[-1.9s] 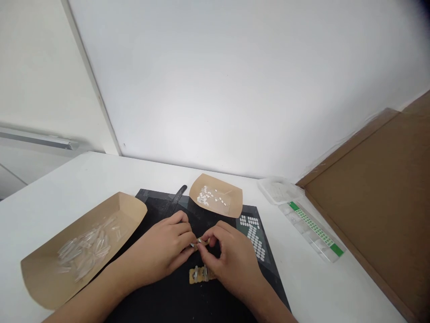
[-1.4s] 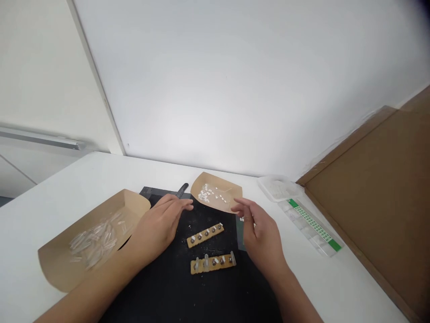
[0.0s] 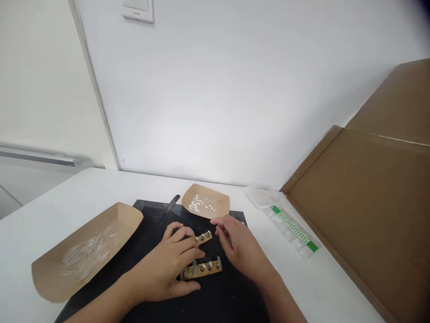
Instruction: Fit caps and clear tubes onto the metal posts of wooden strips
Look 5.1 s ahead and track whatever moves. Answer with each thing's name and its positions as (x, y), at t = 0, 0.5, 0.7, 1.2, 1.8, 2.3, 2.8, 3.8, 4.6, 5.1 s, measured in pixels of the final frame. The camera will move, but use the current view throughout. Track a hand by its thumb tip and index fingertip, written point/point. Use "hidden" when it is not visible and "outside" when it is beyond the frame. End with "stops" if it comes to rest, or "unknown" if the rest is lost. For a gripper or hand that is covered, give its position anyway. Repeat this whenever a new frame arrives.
left hand: (199, 285)/(206, 260) (198, 285)/(200, 261) (198, 277)/(201, 264) (198, 277)/(199, 266) (198, 275)/(199, 268) (197, 276)/(199, 266) (197, 275)/(198, 268) (197, 275)/(198, 267) (197, 276)/(196, 269) (197, 278)/(203, 261)
right hand: (220, 231)/(211, 222) (216, 271)/(214, 253) (217, 271)/(215, 257) (213, 268)/(214, 264) (211, 261)/(214, 263) (213, 258)/(215, 259) (215, 263)/(215, 263) (215, 266)/(216, 266) (216, 267)/(216, 267) (222, 229)/(222, 233)

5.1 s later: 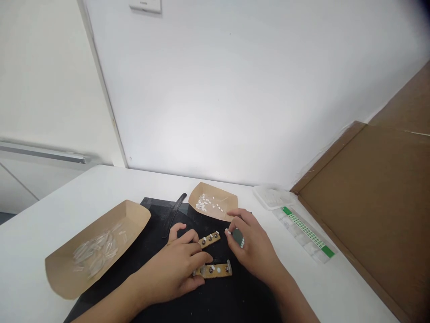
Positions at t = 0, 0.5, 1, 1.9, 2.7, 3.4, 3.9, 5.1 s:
wooden strip with white-capped metal posts: (206, 240) (206, 240) (203, 242) (184, 211) (163, 211) (165, 212) (168, 204) (165, 215)
small paper tray of white caps: (213, 202) (213, 202) (216, 204) (219, 203) (208, 227) stops
left hand: (206, 281)/(212, 263) (210, 294)/(209, 263) (200, 253)/(192, 238) (177, 215)/(176, 211) (164, 215)/(157, 217) (169, 213)/(165, 208) (176, 211)/(180, 212) unknown
right hand: (231, 231)/(232, 235) (229, 226)/(228, 230) (234, 226)/(233, 230) (236, 226)/(236, 230) (239, 259)/(238, 260) (231, 239)/(232, 243) (225, 238)/(226, 240) (203, 260)/(206, 263)

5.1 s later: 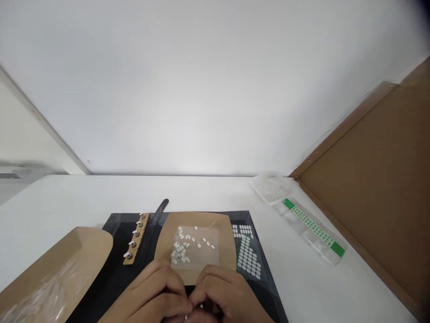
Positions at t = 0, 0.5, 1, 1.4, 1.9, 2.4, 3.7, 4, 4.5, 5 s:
small metal post: hidden (192, 302) (189, 307) (189, 299) (190, 297) (186, 299) (186, 309) stops
right hand: (183, 322)/(190, 316) outside/(188, 321) outside (185, 320)/outside (188, 319)/outside (188, 311)/outside (187, 304)/outside outside outside (188, 317)/outside

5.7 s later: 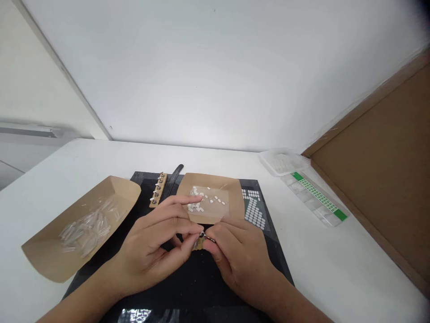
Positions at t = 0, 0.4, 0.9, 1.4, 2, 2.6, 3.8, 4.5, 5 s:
small metal post: (207, 237) (205, 233) (205, 235) (202, 237) (200, 236) (202, 236) (199, 235) (198, 236) (197, 240)
small white cap: (202, 234) (201, 230) (200, 231) (198, 235) (197, 234) (198, 233) (197, 232) (196, 235) (194, 239)
left hand: (194, 230)/(207, 230) (192, 227)/(205, 230) (192, 228)/(201, 233) (193, 229)/(197, 241) (191, 233)/(197, 243) (193, 228)/(200, 236) (193, 234)/(195, 241) (190, 232)/(195, 238) (190, 235)/(190, 246)
right hand: (205, 239)/(211, 252) (205, 236)/(212, 249) (204, 236)/(212, 252) (200, 240)/(206, 254) (202, 240)/(205, 257) (202, 237)/(210, 253) (202, 238)/(202, 259) (200, 240)/(205, 258) (199, 244)/(202, 262)

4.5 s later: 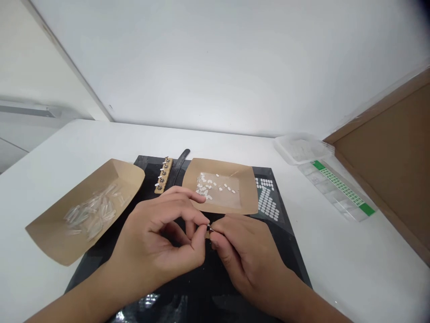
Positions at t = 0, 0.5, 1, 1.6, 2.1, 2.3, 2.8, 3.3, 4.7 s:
small metal post: (210, 229) (209, 233) (211, 238) (215, 249) (214, 263) (213, 265) (231, 208) (249, 196) (238, 234)
small white cap: (208, 228) (206, 232) (208, 238) hidden hidden hidden hidden hidden hidden
left hand: (201, 224)/(208, 233) (200, 227)/(202, 241) (210, 241)/(204, 246) (211, 251)/(217, 247) (212, 259)/(213, 263) (213, 246)/(211, 253) (192, 191)/(196, 190) (194, 183)/(200, 186) (211, 229)/(215, 224)
right hand: (212, 234)/(218, 253) (211, 238)/(215, 258) (216, 236)/(206, 256) (218, 237)/(212, 260) (219, 255)/(201, 271) (215, 257)/(198, 273) (231, 207)/(218, 198) (242, 192)/(242, 192) (243, 229)/(242, 233)

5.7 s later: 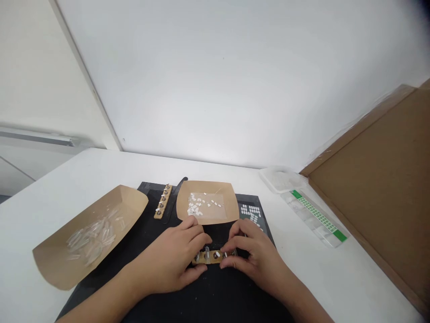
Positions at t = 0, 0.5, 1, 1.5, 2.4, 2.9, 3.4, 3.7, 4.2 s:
clear plastic tube: hidden hidden hidden hidden hidden hidden hidden (104, 218) (101, 203)
left hand: (203, 264)/(211, 248) (203, 264)/(210, 251) (203, 263)/(210, 251) (203, 264)/(208, 251) (196, 237)/(206, 238) (193, 237)/(202, 227) (189, 228)/(203, 209) (190, 228)/(204, 205) (185, 217)/(187, 215)
right hand: (220, 263)/(223, 254) (221, 270)/(224, 253) (229, 255)/(225, 255) (230, 255)/(226, 255) (242, 241)/(240, 247) (134, 215)/(124, 218) (124, 224)/(114, 218) (120, 219)/(107, 221) (104, 210)/(99, 203)

